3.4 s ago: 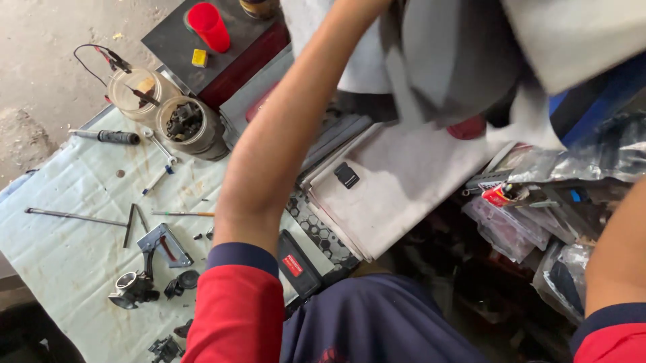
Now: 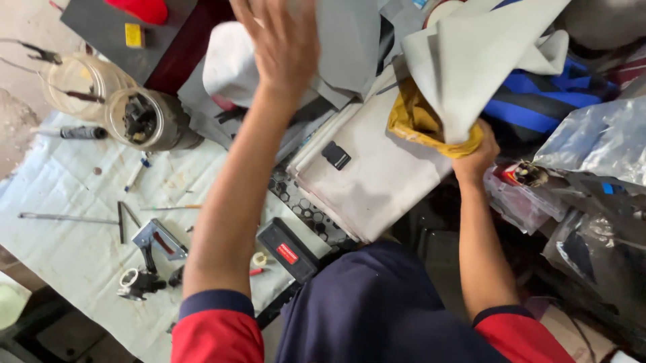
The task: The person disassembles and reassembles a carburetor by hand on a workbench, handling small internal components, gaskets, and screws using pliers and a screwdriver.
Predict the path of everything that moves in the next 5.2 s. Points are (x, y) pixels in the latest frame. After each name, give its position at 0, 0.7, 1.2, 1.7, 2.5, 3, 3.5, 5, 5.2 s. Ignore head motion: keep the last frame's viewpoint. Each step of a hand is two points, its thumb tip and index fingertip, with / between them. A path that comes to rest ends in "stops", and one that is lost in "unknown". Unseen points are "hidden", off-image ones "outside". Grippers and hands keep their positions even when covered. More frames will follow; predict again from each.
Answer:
metal carburetor body: (139, 282) (139, 282) (139, 282) (139, 282) (139, 282) (139, 282) (139, 282) (192, 356) (186, 350)
crumpled yellow bag: (429, 126) (456, 132) (458, 157) (422, 207) stops
bunch of grey fabric sheets: (318, 50) (306, 129) stops
off-white folded sheet: (479, 55) (497, 71) (482, 70) (435, 144) stops
left hand: (315, 34)/(338, 5) (396, 91)/(400, 85) (393, 135)/(394, 129) (304, 287)/(295, 282) outside/(262, 362) outside (188, 343)/(168, 344) (191, 353)/(208, 353) (193, 341)/(207, 339)
right hand: (452, 129)/(471, 117) (502, 125)/(510, 128) (455, 153)/(472, 139) (324, 278)/(320, 270) (255, 309)/(255, 305) (262, 278)/(258, 272) (227, 300)/(227, 293) (208, 335)/(212, 329) (216, 330)/(220, 323)

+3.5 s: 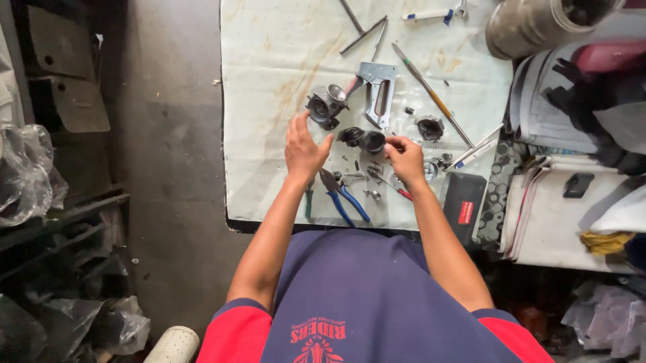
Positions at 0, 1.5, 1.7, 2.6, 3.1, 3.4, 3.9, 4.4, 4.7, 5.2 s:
metal carburetor body: (326, 106) (345, 155) (322, 141) (311, 124) (300, 98) (298, 101) (295, 98) (287, 88) (277, 81) (278, 86)
silver staple gun with red handle: (376, 91) (376, 91) (376, 91) (376, 91) (376, 91) (378, 92) (385, 95) (325, 90) (330, 75) (338, 65)
long metal rod with orange band: (433, 95) (433, 95) (433, 95) (433, 95) (433, 95) (433, 95) (433, 95) (433, 95) (433, 95) (430, 108)
left hand: (331, 137)/(307, 112) (319, 148)/(330, 166) (301, 136)/(314, 150) (287, 109)/(314, 121) (265, 129)/(281, 129) (302, 136)/(301, 135) (308, 110)/(289, 102) (303, 98)/(284, 97) (293, 95)/(279, 94) (297, 109)/(271, 110)
right hand: (387, 146)/(387, 140) (371, 156)/(362, 153) (375, 159)/(368, 156) (309, 134)/(316, 105) (300, 119)/(311, 107) (362, 114)/(378, 104) (377, 115)/(397, 98) (335, 110)/(340, 93) (333, 97)/(342, 84) (392, 79)/(395, 75)

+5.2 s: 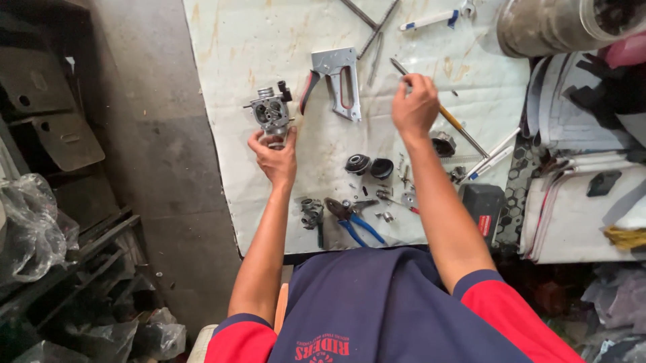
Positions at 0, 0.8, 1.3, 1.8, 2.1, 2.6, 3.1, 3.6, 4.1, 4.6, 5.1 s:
long metal rod with orange band: (444, 112) (467, 82) (462, 81) (467, 87) stops
grey metal float bowl: (443, 145) (443, 145) (443, 145) (450, 145) (437, 108) (430, 97) stops
black diaphragm slide: (357, 164) (357, 164) (357, 164) (366, 164) (356, 168) (353, 169) (343, 171) (334, 165) (347, 148) (390, 91) (387, 98)
round metal carburetor cap: (382, 168) (382, 168) (382, 168) (387, 173) (385, 155) (385, 155) (385, 155) (369, 151) (372, 150) stops
left hand: (294, 130)/(266, 132) (342, 144)/(331, 153) (360, 152)/(350, 153) (376, 184)/(381, 158) (365, 169)/(359, 162) (358, 178)/(362, 157) (350, 182)/(338, 161) (347, 175)/(333, 157) (357, 164)/(345, 144) (400, 106)/(391, 85) (399, 108)/(389, 100)
right hand: (401, 85)/(405, 80) (474, 90)/(480, 90) (474, 96)/(477, 90) (461, 147)/(464, 138) (449, 111)/(451, 103) (444, 102)/(444, 100) (434, 123)/(435, 122) (377, 150)/(380, 144) (384, 151)/(384, 147) (419, 145)/(418, 142) (429, 129)/(429, 127)

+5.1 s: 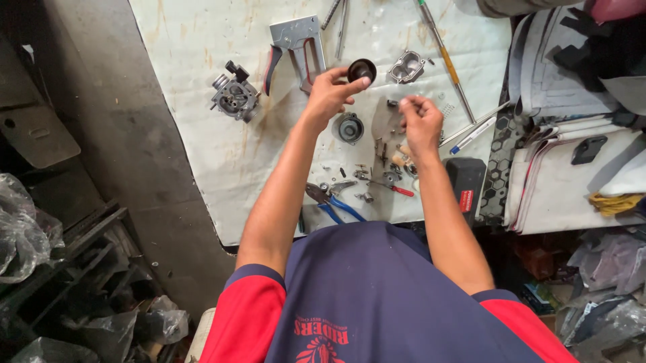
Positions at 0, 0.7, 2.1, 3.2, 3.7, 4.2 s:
black diaphragm slide: (361, 73) (369, 48) stops
beige plastic float: (402, 155) (402, 155) (425, 185) (457, 205) (449, 215) (448, 199)
left hand: (366, 81)/(358, 74) (329, 131)/(315, 112) (394, 230)/(384, 218) (384, 215)/(377, 208) (387, 216)/(381, 201) (392, 214)/(384, 200)
right hand: (403, 101)/(405, 99) (442, 120)/(443, 112) (425, 180)/(420, 164) (453, 201)/(455, 186) (456, 189)/(441, 177) (431, 181)/(434, 179)

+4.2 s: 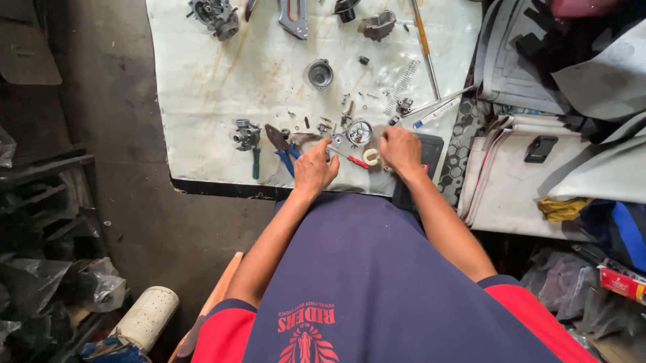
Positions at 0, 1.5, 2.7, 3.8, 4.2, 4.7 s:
black diaphragm slide: (345, 9) (345, 22) (349, 126) (333, 122) stops
left hand: (336, 156)/(330, 141) (351, 21)/outside (350, 143)/(347, 123) (325, 132)/(326, 116) (319, 128)/(317, 108) (320, 129)/(318, 110)
right hand: (380, 137)/(384, 137) (409, 50)/(409, 43) (386, 131)/(385, 115) (332, 143)/(333, 135) (320, 136)/(320, 129) (321, 134)/(322, 130)

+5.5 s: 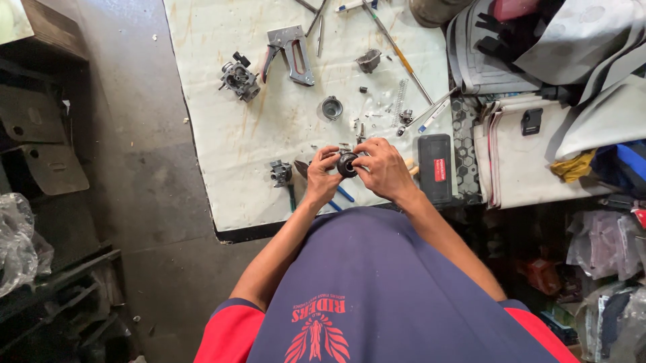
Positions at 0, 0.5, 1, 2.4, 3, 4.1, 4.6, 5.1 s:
black diaphragm slide: (348, 164) (347, 166) (347, 167) (356, 166) (342, 165) (350, 181) stops
left hand: (348, 170)/(345, 155) (347, 172)/(346, 157) (347, 172)/(345, 157) (340, 166)/(350, 157) (344, 171)/(340, 157) (350, 186)/(349, 173) stops
right hand: (358, 168)/(356, 165) (356, 169)/(352, 166) (355, 169)/(351, 165) (360, 173)/(355, 163) (364, 169)/(359, 161) (359, 183)/(353, 178) stops

